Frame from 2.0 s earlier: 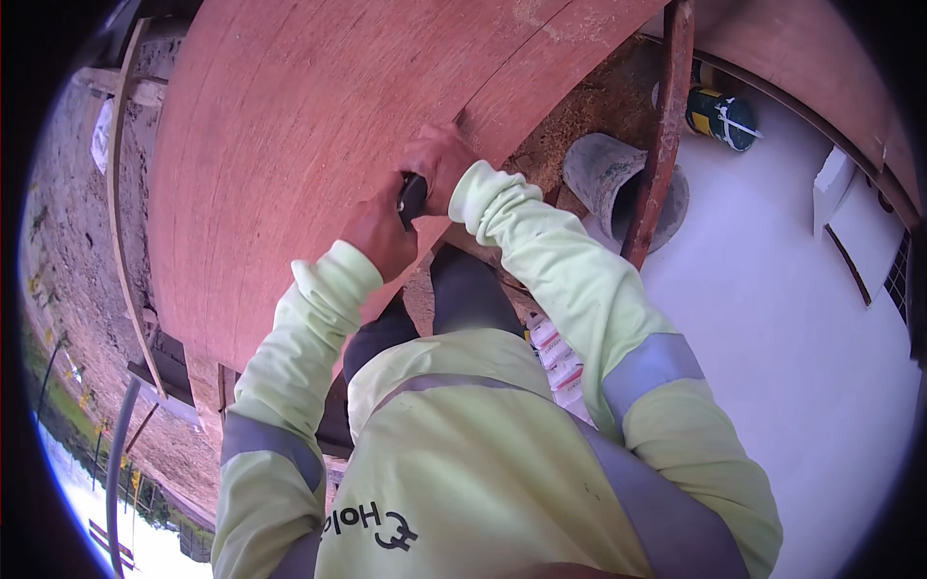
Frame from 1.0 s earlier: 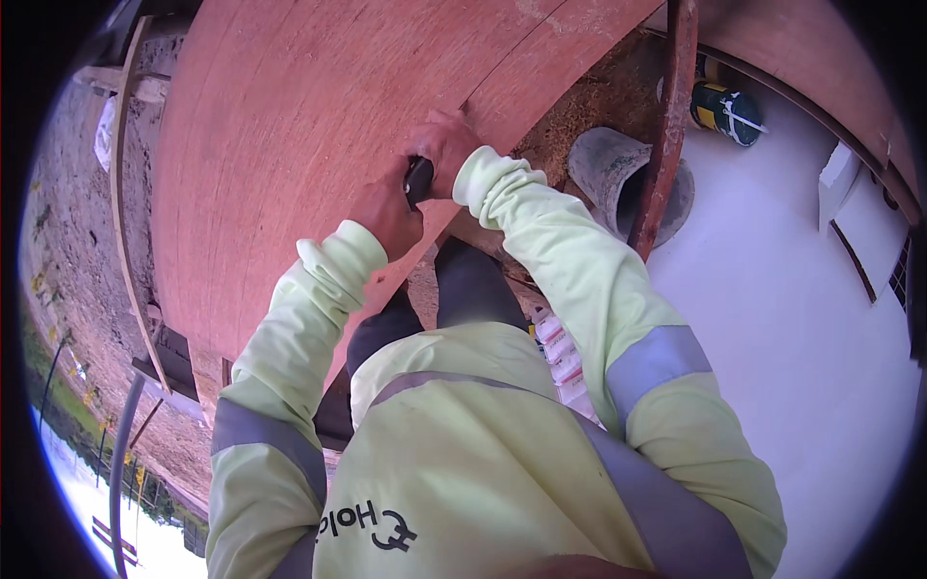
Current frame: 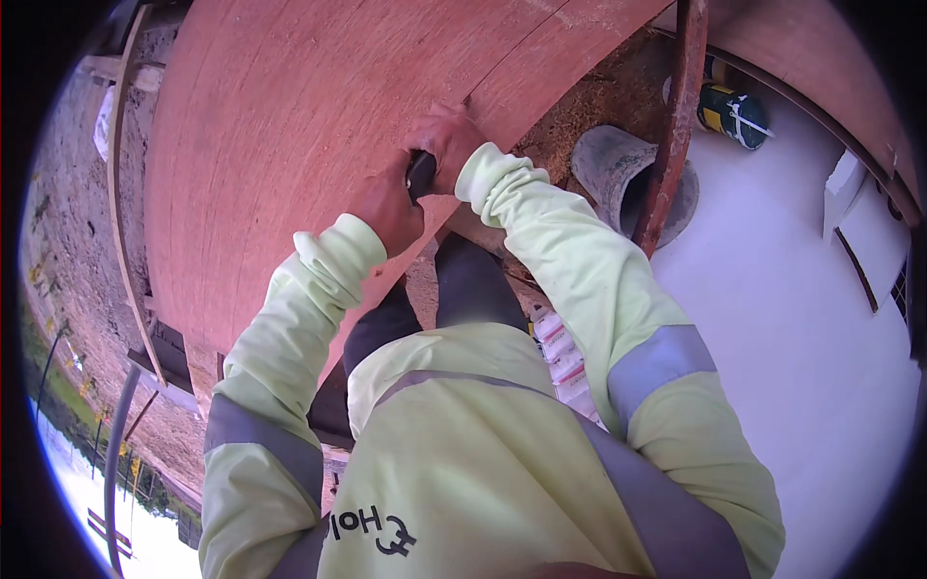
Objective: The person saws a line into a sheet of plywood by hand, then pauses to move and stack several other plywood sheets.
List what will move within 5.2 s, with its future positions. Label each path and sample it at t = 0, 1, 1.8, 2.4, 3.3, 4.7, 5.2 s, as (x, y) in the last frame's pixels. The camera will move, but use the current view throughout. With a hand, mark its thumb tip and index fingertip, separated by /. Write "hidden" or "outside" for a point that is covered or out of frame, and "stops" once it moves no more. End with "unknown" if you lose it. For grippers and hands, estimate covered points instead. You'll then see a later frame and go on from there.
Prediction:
hand saw with black handle: (423, 168) (427, 166) (373, 265) (395, 210) (372, 262) (372, 258) (365, 265)
left hand: (400, 212)/(401, 180) (401, 216)/(399, 189) (346, 357)/(338, 321) (391, 237)/(390, 205) (341, 366)/(330, 324) (358, 298)/(351, 262) (354, 304)/(346, 266)
right hand: (405, 203)/(402, 179) (404, 196)/(404, 174) (341, 344)/(338, 331) (387, 218)/(389, 198) (345, 329)/(341, 315) (362, 268)/(361, 251) (356, 274)/(358, 259)

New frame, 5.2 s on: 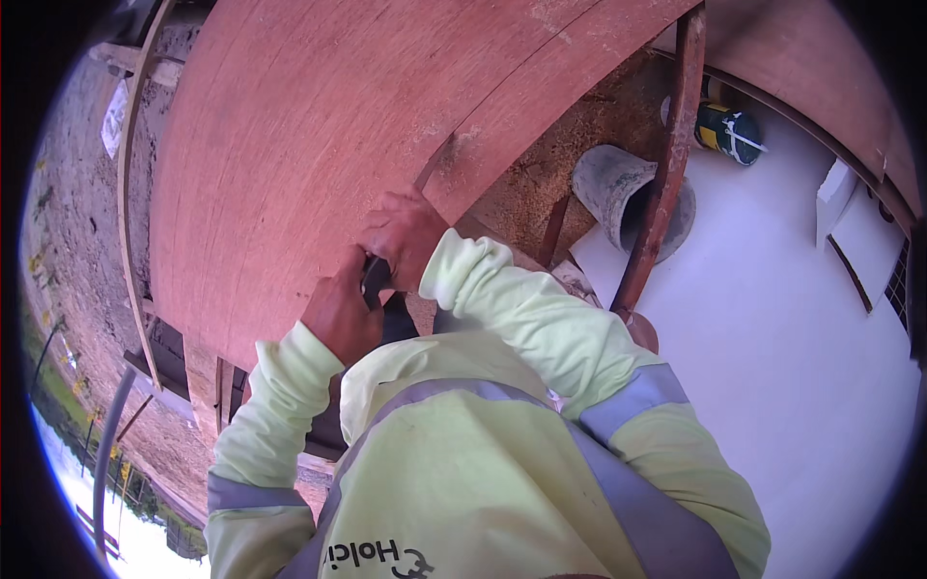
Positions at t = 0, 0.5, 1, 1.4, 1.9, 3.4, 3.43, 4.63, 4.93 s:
hand saw with black handle: (378, 271) (385, 257) (390, 232) (425, 178) (418, 193) (510, 140) (510, 140) (510, 140) (433, 194)
large reddish plywood sheet: (348, 124) (348, 124) (348, 124) (348, 124) (348, 124) (325, 172) (325, 173) (341, 153) (341, 153)
left hand: (368, 307)/(362, 270) (370, 289)/(371, 252) (370, 281)/(368, 246) (400, 220)/(403, 188) (396, 237)/(397, 212) (315, 360)/(325, 371) (314, 359)/(328, 369) (325, 360)/(295, 342) (391, 271)/(376, 257)
right hand: (371, 278)/(374, 264) (376, 270)/(375, 252) (381, 253)/(382, 233) (400, 206)/(401, 182) (391, 225)/(395, 205) (526, 99)/(507, 107) (519, 99)/(496, 108) (488, 167)/(483, 166) (474, 171)/(495, 184)

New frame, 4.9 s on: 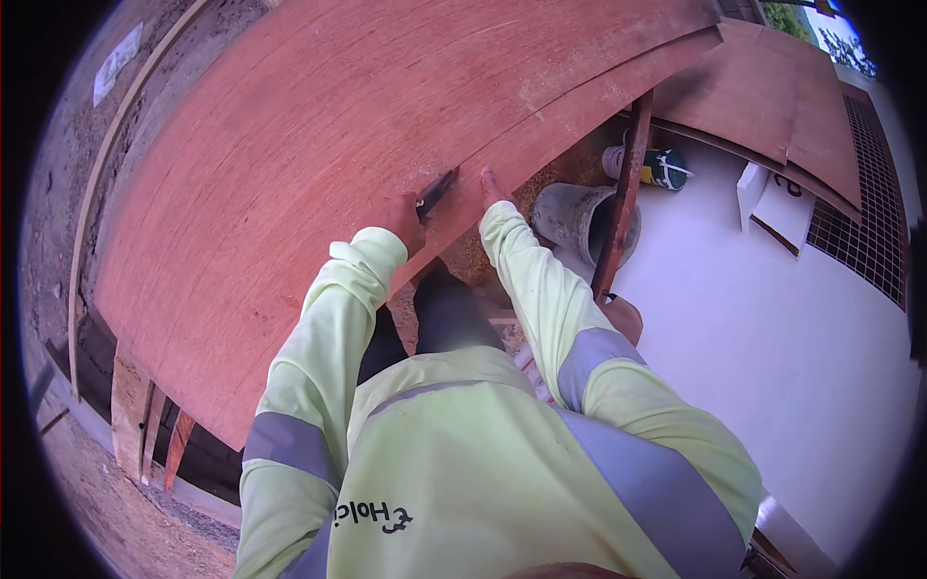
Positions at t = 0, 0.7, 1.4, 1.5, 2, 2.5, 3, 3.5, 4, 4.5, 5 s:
hand saw with black handle: (440, 187) (423, 191) (403, 220) (387, 229) (367, 246) (329, 313) (384, 244) (382, 252) stops
large reddish plywood sheet: (355, 133) (355, 133) (355, 133) (355, 133) (355, 133) (355, 133) (355, 133) (312, 161) (285, 186) (310, 191) (365, 127)
left hand: (429, 220)/(412, 209) (423, 223)/(411, 207) (383, 264)/(377, 234) (369, 274)/(363, 242) (338, 295)/(334, 264) (301, 373)/(298, 340) (368, 280)/(363, 261) (318, 286)/(288, 264) (235, 395)/(243, 386) (259, 408)/(269, 399) (239, 404)/(264, 402)
right hand: (482, 168)/(487, 191) (467, 173)/(472, 201) (457, 201)/(469, 225) (442, 202)/(453, 223) (424, 215)/(432, 225) (433, 205)/(444, 219) (445, 208)/(451, 213) (462, 199)/(456, 207) (476, 166)/(472, 172) (468, 196)/(453, 200) (501, 181)/(495, 184)

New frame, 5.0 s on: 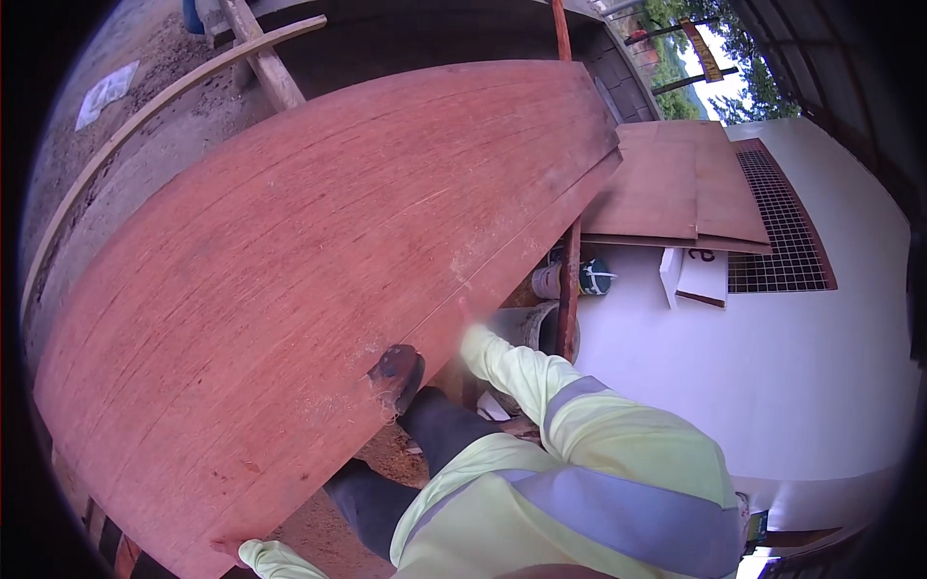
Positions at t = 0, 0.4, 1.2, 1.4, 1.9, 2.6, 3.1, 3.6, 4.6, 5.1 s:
hand saw with black handle: (397, 371) (397, 371) (397, 371) (397, 371) (403, 355) (404, 357) (388, 375) (380, 375) (376, 400) (377, 382)
large reddish plywood sheet: (340, 253) (335, 257) (299, 311) (305, 297) stops
left hand: (205, 534)/(231, 536) (208, 540)/(236, 543) (264, 519)/(274, 529) (305, 521)/(279, 515) (405, 383)/(374, 365) (387, 379)/(371, 360) (367, 421)/(352, 385) (362, 432)/(346, 389) (353, 435)/(337, 411) (360, 411)/(346, 398)
right hand: (465, 308)/(456, 312) (460, 302)/(448, 308) (426, 328)/(445, 326) (405, 338)/(431, 308) (387, 347)/(403, 304) (336, 390)/(331, 387) (325, 375)/(324, 373) (321, 384)/(321, 384) (404, 298)/(439, 259) unknown

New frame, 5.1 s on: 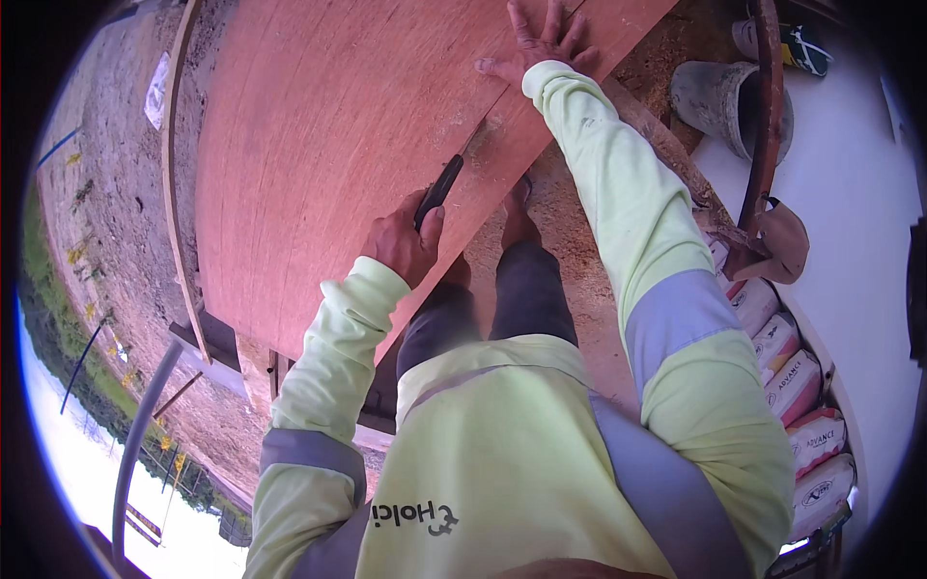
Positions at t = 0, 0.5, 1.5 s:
hand saw with black handle: (448, 174) (455, 155) (435, 180)
left hand: (434, 212)/(428, 196) (446, 188)/(433, 177) (430, 210)/(430, 172)

